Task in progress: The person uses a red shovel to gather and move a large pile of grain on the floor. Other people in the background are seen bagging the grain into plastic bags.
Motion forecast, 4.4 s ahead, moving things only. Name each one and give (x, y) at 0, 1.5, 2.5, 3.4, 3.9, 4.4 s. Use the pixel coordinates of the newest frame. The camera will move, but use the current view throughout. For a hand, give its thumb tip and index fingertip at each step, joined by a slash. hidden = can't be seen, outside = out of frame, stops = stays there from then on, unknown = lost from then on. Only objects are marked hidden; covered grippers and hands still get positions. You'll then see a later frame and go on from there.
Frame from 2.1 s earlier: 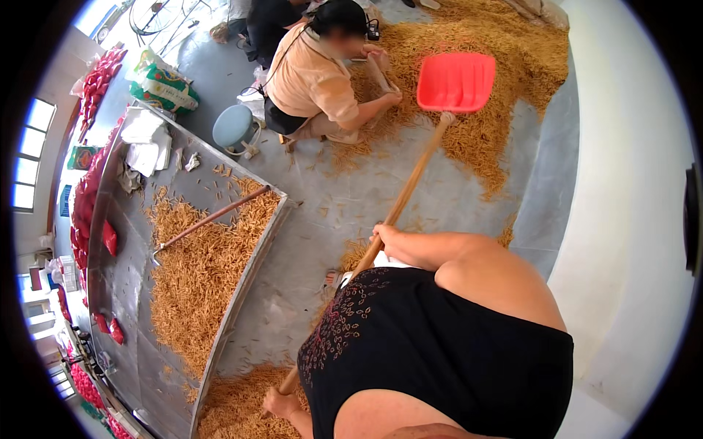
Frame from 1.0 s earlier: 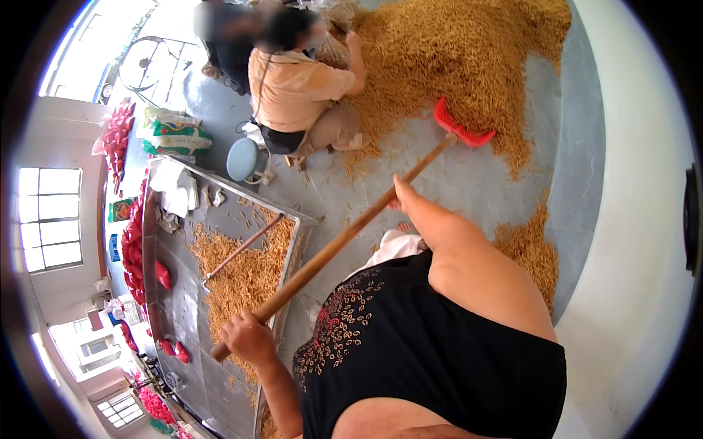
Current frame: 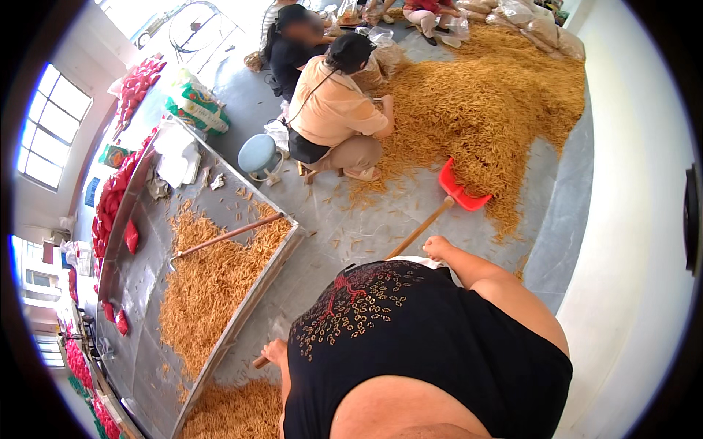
left hand: (281, 345)/(278, 346) (265, 352)/(262, 355) (268, 380)/(265, 385) (271, 408)/(268, 409) (272, 423)/(267, 426) (263, 424)/(257, 422)
right hand: (423, 248)/(425, 249) (395, 248)/(392, 258) (384, 269)/(385, 272) (368, 278)/(369, 280) (360, 296)/(360, 301) (353, 294)/(356, 299)

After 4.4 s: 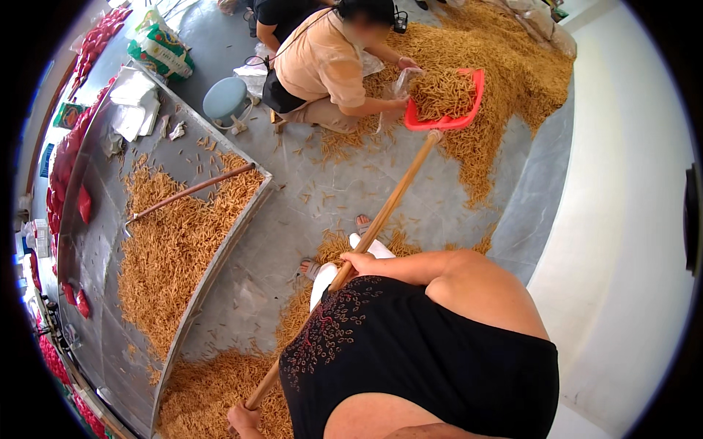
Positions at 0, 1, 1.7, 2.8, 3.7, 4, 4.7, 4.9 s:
red shovel with long wooden handle: (387, 210) (362, 212) (391, 195) (443, 183) (440, 189) (442, 188) (426, 177) (439, 183)
left hand: (253, 408)/(247, 407) (248, 403)/(240, 395) (215, 366)/(211, 368) (404, 365)/(406, 369) (362, 422)/(360, 425) (364, 425)/(360, 429) (364, 415)/(357, 413) (359, 406)/(352, 405)
right hand: (341, 254)/(342, 260) (327, 241)/(336, 243) (366, 201)/(365, 208) (418, 198)/(421, 201) (417, 219)/(419, 223) (420, 219)/(421, 222) (408, 195)/(412, 196) (420, 203)/(424, 204)

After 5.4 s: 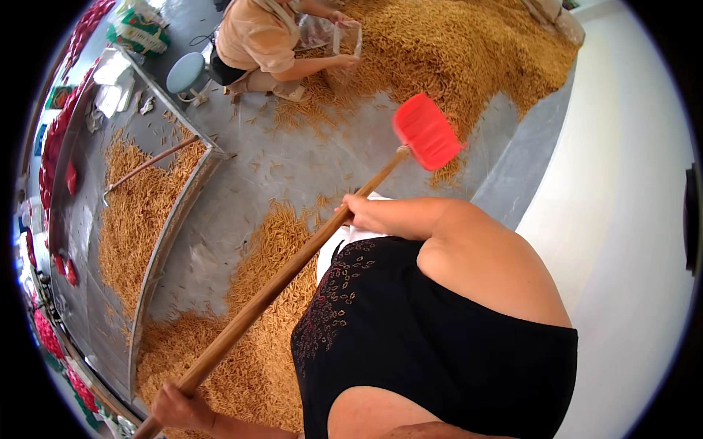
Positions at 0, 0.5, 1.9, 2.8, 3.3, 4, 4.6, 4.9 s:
red shovel with long wooden handle: (362, 193) (394, 164) (389, 166) (421, 182) (404, 243) (435, 191) (438, 199) (459, 204)
left hand: (169, 383)/(171, 387) (274, 396)/(283, 400) (319, 410)/(315, 411) (293, 429)/(301, 434) outside (378, 350)/(384, 356) (369, 341)/(372, 338) (369, 340)/(372, 337)
right hand: (342, 200)/(343, 203) (361, 183)/(360, 187) (366, 203)/(371, 207) (385, 202)/(385, 205) (353, 265)/(356, 270) (407, 182)/(405, 184) (429, 167)/(428, 171) (441, 164)/(441, 166)

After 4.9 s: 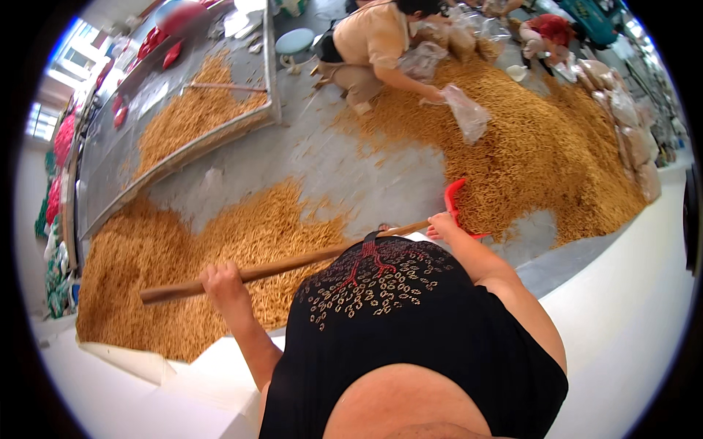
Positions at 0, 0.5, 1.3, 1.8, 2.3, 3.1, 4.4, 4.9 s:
red shovel with long wooden handle: (390, 234) (387, 239) (392, 235) (417, 229) (407, 242) (404, 217) (398, 202) (389, 191)
left hand: (229, 271)/(234, 274) (232, 265)/(235, 266) (229, 276)/(230, 275) (225, 303)/(222, 303) (200, 305)/(195, 304) (217, 339)/(212, 341) (235, 359)/(229, 358) (211, 337)/(205, 336)
right hand: (428, 219)/(428, 222) (418, 239)/(421, 239) (400, 233)/(397, 243) (394, 232)/(392, 236) (377, 246)/(375, 249) (373, 228)/(373, 230) (370, 220)/(373, 222) (361, 203)/(365, 207)

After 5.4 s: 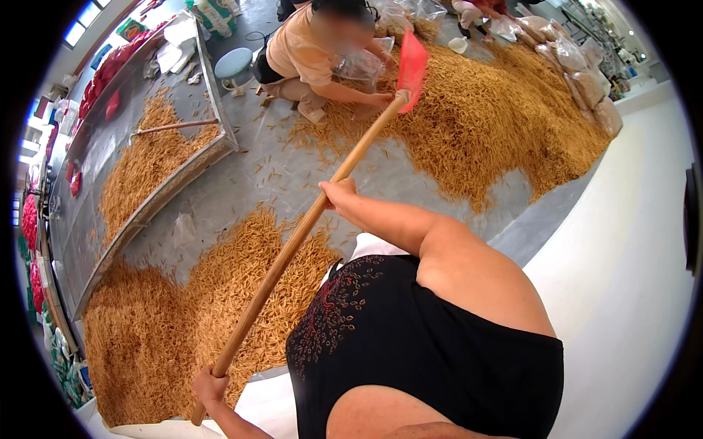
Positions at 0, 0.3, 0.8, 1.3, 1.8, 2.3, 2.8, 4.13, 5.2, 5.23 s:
red shovel with long wooden handle: (345, 170) (351, 176) (341, 238) (386, 204) (373, 222) (365, 214) (370, 210) (367, 229) (354, 237) (354, 236)
left hand: (223, 376)/(217, 373) (231, 375)/(226, 372) (150, 392)/(143, 393) (247, 346)/(246, 348) (230, 389)/(226, 391) (253, 391)/(247, 393) (264, 390)/(257, 386) (201, 373)/(201, 375) (225, 350)/(227, 353) (226, 352)/(228, 355)
right hand: (321, 186)/(333, 184) (328, 193)/(337, 194) (307, 253)/(306, 257) (365, 219)/(366, 220) (345, 247)/(346, 248) (339, 238)/(347, 240) (348, 231)/(363, 229) (344, 234)/(344, 238) (354, 214)/(350, 224) (354, 214)/(351, 224)

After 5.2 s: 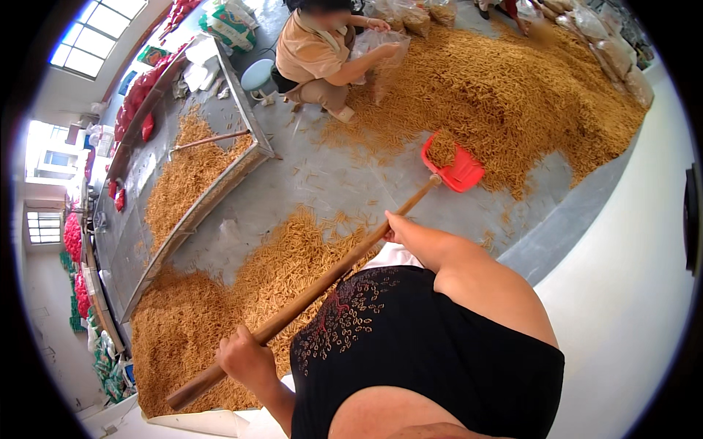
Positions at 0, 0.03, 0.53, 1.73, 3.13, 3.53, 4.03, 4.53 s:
red shovel with long wooden handle: (378, 234) (378, 233) (379, 234) (378, 250) (414, 216) (413, 214) (407, 204) (400, 202)
left hand: (247, 340)/(248, 343) (247, 342)/(249, 345) (253, 345)/(254, 342) (269, 348)/(269, 347) (298, 356)/(295, 363) (301, 364)/(300, 371) (307, 362)/(303, 369) (311, 373)/(308, 377)
right hand: (385, 211)/(381, 221) (385, 211)/(382, 221) (390, 216)/(397, 220) (416, 237)/(422, 241) (397, 232)/(397, 234) (396, 231)/(396, 233) (389, 223)/(391, 223) (383, 223)/(384, 223)

